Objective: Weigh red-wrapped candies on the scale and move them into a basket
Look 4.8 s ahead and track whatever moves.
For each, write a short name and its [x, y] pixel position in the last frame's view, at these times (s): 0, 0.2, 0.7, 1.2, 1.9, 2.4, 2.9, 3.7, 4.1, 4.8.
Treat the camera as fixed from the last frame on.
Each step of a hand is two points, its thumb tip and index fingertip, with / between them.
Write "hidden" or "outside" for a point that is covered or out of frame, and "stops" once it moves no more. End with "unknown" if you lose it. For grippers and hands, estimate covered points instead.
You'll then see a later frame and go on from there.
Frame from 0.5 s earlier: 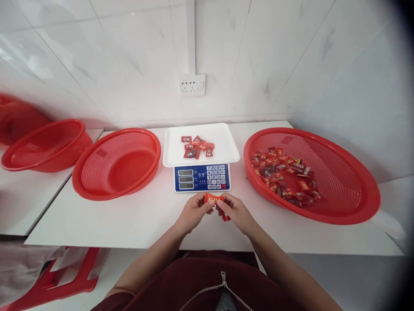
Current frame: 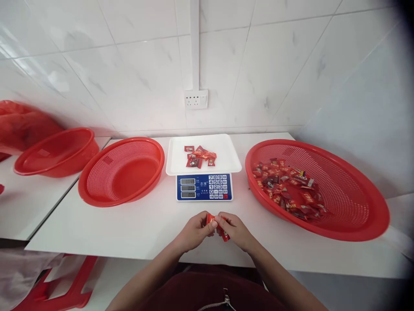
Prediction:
red-wrapped candy: [211, 219] [210, 220] [209, 222] [209, 221] [213, 203] [194, 159] hidden hidden hidden hidden
small bunch of red-wrapped candies: [224, 234] [222, 236] [218, 239] [217, 235] [219, 231] [218, 235] [216, 234] [215, 231] [219, 221] [216, 227]
left hand: [217, 220]/[212, 227] [216, 221]/[211, 230] [214, 223]/[211, 233] [201, 193]/[202, 196] [211, 198]/[211, 201] [196, 163]/[194, 154] [211, 232]/[217, 227] [217, 237]/[220, 228] [201, 207]/[204, 201] [205, 166]/[208, 153]
right hand: [215, 215]/[219, 229] [214, 217]/[217, 231] [211, 222]/[214, 233] [209, 220]/[213, 229] [215, 215]/[213, 221] [213, 220]/[212, 224] [213, 217]/[208, 219] [213, 213]/[208, 217] [216, 203]/[212, 208] [210, 214]/[210, 220]

